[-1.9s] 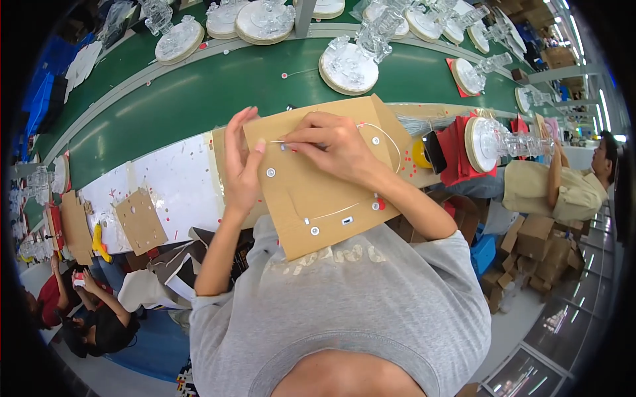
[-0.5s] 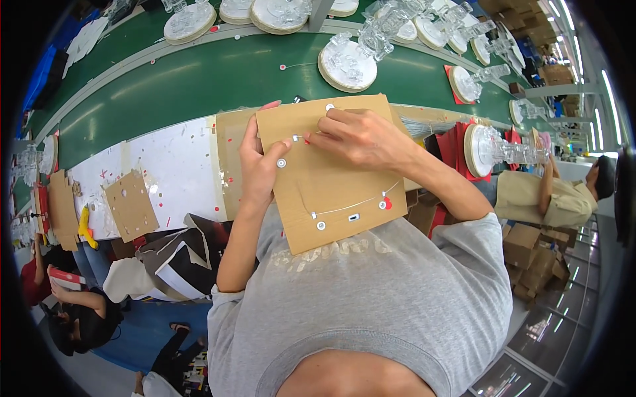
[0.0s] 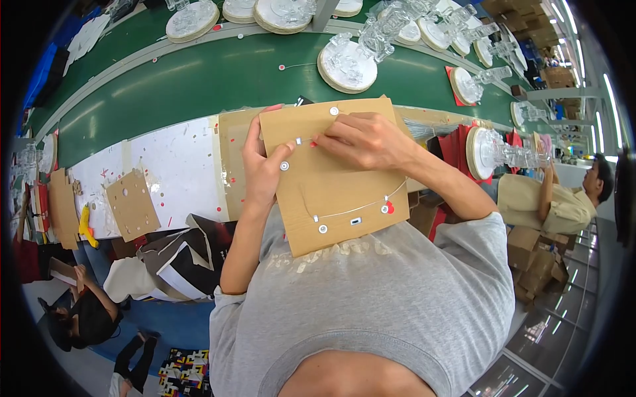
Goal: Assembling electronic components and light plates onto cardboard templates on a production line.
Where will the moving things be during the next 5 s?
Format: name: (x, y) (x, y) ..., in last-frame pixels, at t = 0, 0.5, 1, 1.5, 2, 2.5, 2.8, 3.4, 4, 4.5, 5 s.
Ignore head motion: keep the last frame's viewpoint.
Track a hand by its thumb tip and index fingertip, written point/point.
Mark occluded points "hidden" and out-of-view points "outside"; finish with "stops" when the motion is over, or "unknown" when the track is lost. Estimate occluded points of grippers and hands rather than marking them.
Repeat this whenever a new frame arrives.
brown cardboard template with holes: (335, 177) (335, 177) (338, 174) (335, 162) (350, 159) (353, 160) (344, 156) (341, 156) (347, 175) (332, 152) (332, 176)
thin white tie wire: (404, 179) (408, 147) (406, 151) (409, 159) (398, 159) (405, 156) (385, 141) (381, 144) (392, 178) (345, 191) (336, 221)
left hand: (290, 144)/(279, 108) (291, 149)/(279, 108) (296, 149)/(277, 102) (278, 128)/(278, 129) (273, 117)/(276, 119) (289, 121)/(291, 126) (272, 116)/(274, 124) (273, 109)/(274, 114) (305, 209)/(302, 210) (299, 131)/(293, 101) (313, 146)/(317, 126)
right hand: (341, 152)/(319, 137) (337, 156)/(314, 139) (335, 152)/(316, 136) (323, 182)/(318, 146) (336, 178)/(346, 146) (389, 180)/(405, 156) (377, 182)/(389, 154) (384, 198)/(395, 176) (321, 133)/(330, 111) (361, 109)/(377, 80) (372, 126)/(367, 116)

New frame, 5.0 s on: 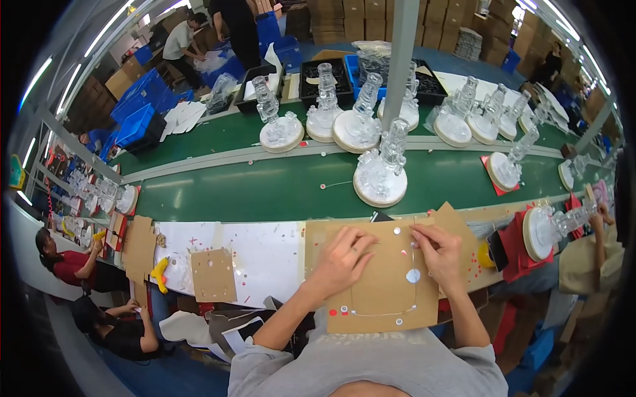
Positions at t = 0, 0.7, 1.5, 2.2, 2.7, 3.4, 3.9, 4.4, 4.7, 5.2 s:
brown cardboard template with holes: (383, 278) (386, 283) (387, 280) (387, 283) (387, 283) (391, 286) (390, 283) (388, 285) (388, 285) (399, 280)
thin white tie wire: (383, 314) (388, 320) (391, 318) (389, 318) (387, 319) (389, 318) (394, 318) (395, 321) (391, 319) (403, 314)
left hand: (370, 253)/(372, 238) (373, 243)/(371, 242) (376, 247)/(377, 241) (374, 247)/(374, 245) (375, 249)/(373, 247) (372, 261)/(372, 252) (386, 260)/(379, 261) (392, 263)/(388, 270) (369, 270)/(371, 253) (377, 271)/(384, 243)
right hand: (417, 234)/(413, 226) (420, 240)/(416, 232) (399, 251)/(395, 244) (389, 252)/(389, 248) (389, 254)/(392, 251) (391, 245)/(391, 242) (386, 246)/(388, 245) (383, 252)/(384, 249) (390, 247)/(391, 249) (394, 240)/(404, 234)

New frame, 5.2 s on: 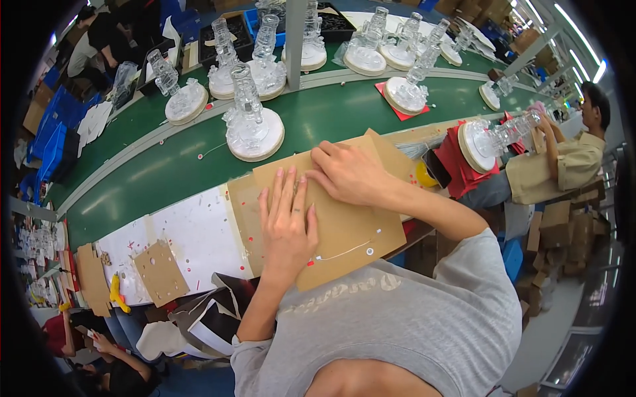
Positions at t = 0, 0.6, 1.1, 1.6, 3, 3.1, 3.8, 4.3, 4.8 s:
brown cardboard template with holes: (333, 213) (311, 214) (326, 194) (338, 193) (358, 196) (363, 193) (386, 194) (339, 201) (325, 83)
thin white tie wire: (350, 250) (350, 247) (366, 217) hidden (353, 232) (354, 230) (348, 235) (352, 246) (323, 97)
left hand: (306, 210)/(303, 177) (316, 203)/(304, 175) (325, 177)/(311, 154) (343, 179)/(319, 156) (320, 194)/(306, 167) (316, 194)/(304, 165) (313, 196)/(304, 162) (296, 192)/(296, 172) (188, 138)/(170, 138)
right hand: (314, 171)/(324, 163) (333, 171)/(327, 164) (336, 154)/(344, 146) (341, 143)/(346, 155) (328, 161)/(325, 156) (320, 156)/(312, 143) (379, 136)/(369, 126) (321, 222)/(309, 210) (337, 110)/(330, 98)

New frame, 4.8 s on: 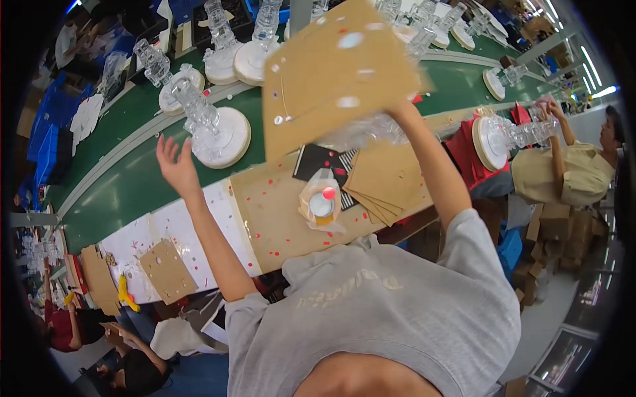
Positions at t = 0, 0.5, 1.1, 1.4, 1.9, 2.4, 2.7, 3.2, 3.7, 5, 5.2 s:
brown cardboard template with holes: (338, 77) (303, 119) (317, 131) stops
clear tower ornament on round white base: (366, 129) (332, 89) (312, 98) stops
clear tower ornament on round white base: (211, 125) (205, 123) (197, 165) (337, 201) (360, 207) (340, 189) (338, 185) (335, 186) (336, 184) (320, 181) (323, 180)
left hand: (184, 137)/(165, 137) (195, 98)/(179, 98) (93, 235)/(93, 206) (241, 211)/(258, 190) (315, 213)/(326, 202) (302, 223)/(292, 192) (253, 232)/(272, 199) (314, 246)/(306, 248) (300, 245)/(300, 249) (265, 235)/(279, 244) (266, 232)/(279, 243)
right hand: (348, 102)/(340, 89) (317, 98)/(318, 95) (294, 132)/(269, 151) (415, 153)/(388, 140) (410, 194)/(409, 175) (331, 247)/(334, 210) (312, 246)/(309, 208) (312, 237)/(313, 198) (319, 245)/(323, 229) (364, 207)/(371, 181) (367, 204)/(370, 188)

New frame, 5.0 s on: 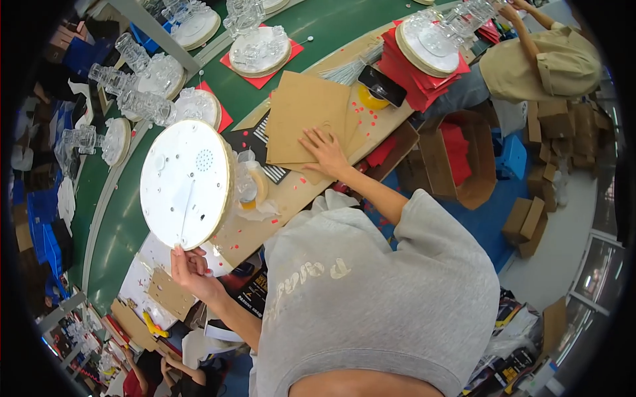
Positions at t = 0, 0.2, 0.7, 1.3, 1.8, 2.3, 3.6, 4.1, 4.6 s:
clear tower ornament on round white base: (189, 184) (189, 182) (189, 184) (158, 161) (166, 161) (168, 162) hidden hidden hidden
brown cardboard template with holes: (308, 117) (309, 119) (289, 21) (157, 215) (164, 216) (166, 218) (164, 215) (179, 215) (167, 219)
left hand: (172, 247)/(189, 250) (171, 245)/(187, 249) (178, 242)/(194, 253) (168, 269)/(193, 259) (180, 251)/(193, 249) (177, 253)/(190, 253) (159, 260)/(165, 245) (168, 211)/(150, 196) (202, 223)/(173, 190)
right hand: (303, 169)/(299, 140) (304, 165)/(299, 148) (347, 44)/(338, 28) (243, 134)/(216, 145) (239, 150)/(229, 145) (228, 152)/(206, 131) (194, 197)/(173, 150) (206, 211)/(176, 165) (200, 191)/(177, 153)

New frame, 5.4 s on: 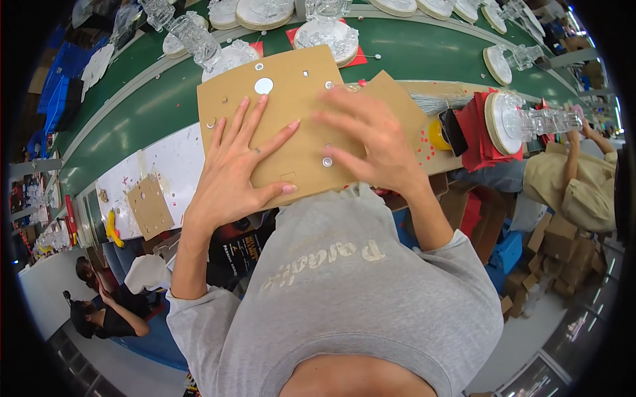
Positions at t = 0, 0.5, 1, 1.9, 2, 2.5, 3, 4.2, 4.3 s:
brown cardboard template with holes: (278, 127) (283, 134) (286, 127) (280, 126) (281, 127) (284, 131) (294, 128) (297, 123) (297, 124)
left hand: (287, 193)/(295, 128) (290, 198)/(288, 137) (296, 191)/(292, 122) (220, 155)/(214, 131) (240, 155)/(236, 124) (252, 148)/(234, 101) (265, 156)/(274, 122) (311, 196)/(322, 147) (309, 196)/(323, 148)
right hand: (324, 155)/(313, 110) (316, 180)/(306, 151) (307, 172)/(303, 163) (299, 150)/(284, 134) (293, 155)/(281, 137) (296, 178)/(294, 154) (419, 95)/(419, 95) (380, 133)/(365, 128) (383, 143)/(361, 138)

